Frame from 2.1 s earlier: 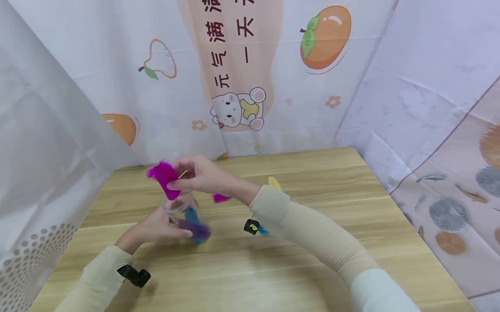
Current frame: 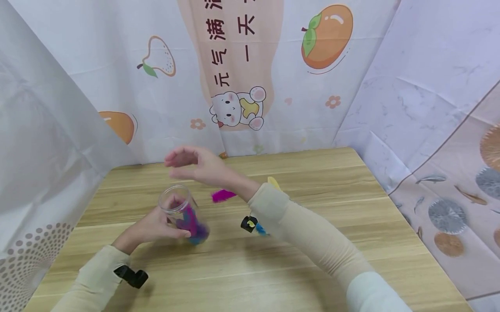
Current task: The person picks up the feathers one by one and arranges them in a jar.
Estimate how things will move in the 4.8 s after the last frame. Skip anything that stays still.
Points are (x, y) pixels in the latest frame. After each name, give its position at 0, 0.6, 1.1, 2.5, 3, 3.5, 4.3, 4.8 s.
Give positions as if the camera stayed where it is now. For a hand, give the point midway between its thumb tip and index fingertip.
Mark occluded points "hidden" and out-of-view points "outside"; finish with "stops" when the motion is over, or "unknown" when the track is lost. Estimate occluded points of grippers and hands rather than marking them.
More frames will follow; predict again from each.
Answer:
magenta feather: (224, 195) (224, 195) (224, 195) (224, 195) (227, 194) (227, 194) (227, 190) (223, 181)
right hand: (164, 168) (201, 174) (216, 188) (225, 199) (225, 197) (224, 197) (222, 193) (217, 186)

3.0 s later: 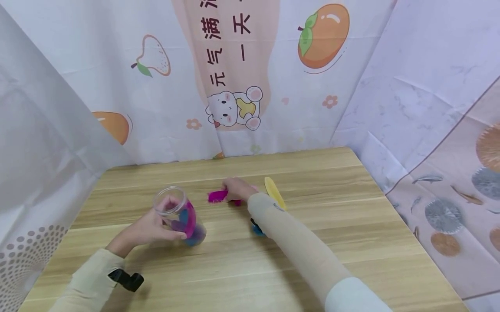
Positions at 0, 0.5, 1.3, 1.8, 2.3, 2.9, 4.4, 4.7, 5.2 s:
magenta feather: (222, 196) (223, 196) (222, 192) (217, 183) (213, 178) (213, 173) (200, 162) (197, 163) (189, 165)
right hand: (222, 198) (221, 198) (218, 194) (213, 187) (208, 182) (206, 176) (197, 167) (194, 169) (186, 170)

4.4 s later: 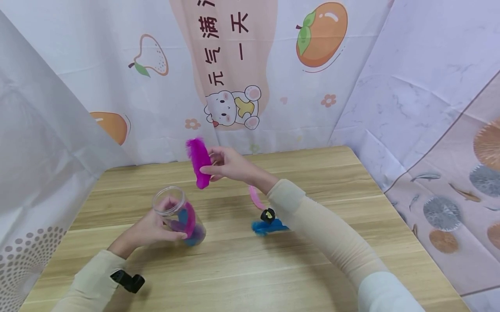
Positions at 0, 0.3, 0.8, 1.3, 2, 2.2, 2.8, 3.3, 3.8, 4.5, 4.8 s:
magenta feather: (199, 162) (196, 163) (188, 165) (174, 169) (162, 181) (161, 181) (174, 209) (185, 220) stops
right hand: (196, 167) (193, 170) (185, 170) (172, 176) (159, 187) (159, 188) (159, 189) (161, 187) (172, 180) (212, 174) (234, 172)

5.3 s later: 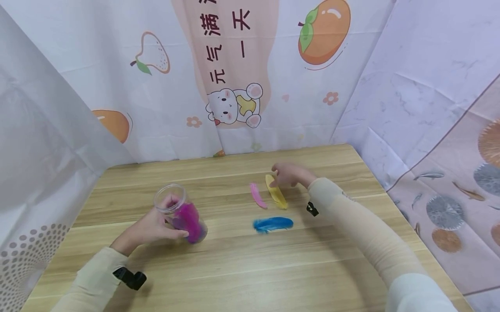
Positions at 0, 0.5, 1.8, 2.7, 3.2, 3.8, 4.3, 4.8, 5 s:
yellow feather: (276, 192) (276, 192) (275, 192) (275, 192) (273, 190) (268, 187) (265, 186) (258, 182) (255, 182)
right hand: (269, 178) (271, 185) (270, 188) (270, 190) (268, 186) (261, 183) (259, 182) (251, 178) (246, 178)

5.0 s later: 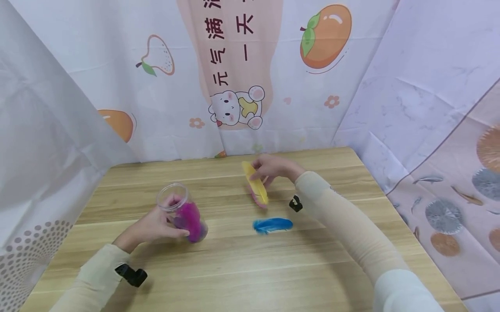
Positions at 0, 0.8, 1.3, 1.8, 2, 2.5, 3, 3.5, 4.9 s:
yellow feather: (255, 183) (230, 184) (222, 185) (203, 170) (194, 165) (171, 166) (166, 178) (186, 220) (186, 220)
right hand: (247, 179) (219, 181) (210, 180) (194, 163) (187, 155) (163, 158) (155, 174) (152, 176) (186, 168)

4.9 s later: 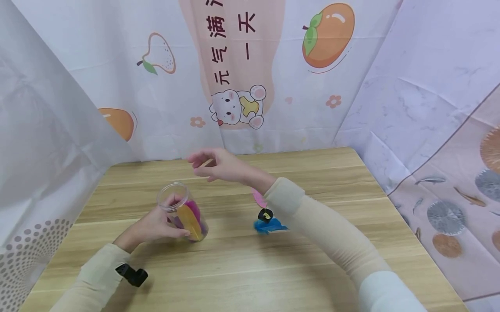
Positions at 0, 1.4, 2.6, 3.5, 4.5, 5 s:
light pink feather: (259, 199) (259, 199) (256, 195) (256, 195) (251, 188) (247, 187)
right hand: (187, 167) (249, 185) (254, 191) (256, 194) (249, 188) (240, 183)

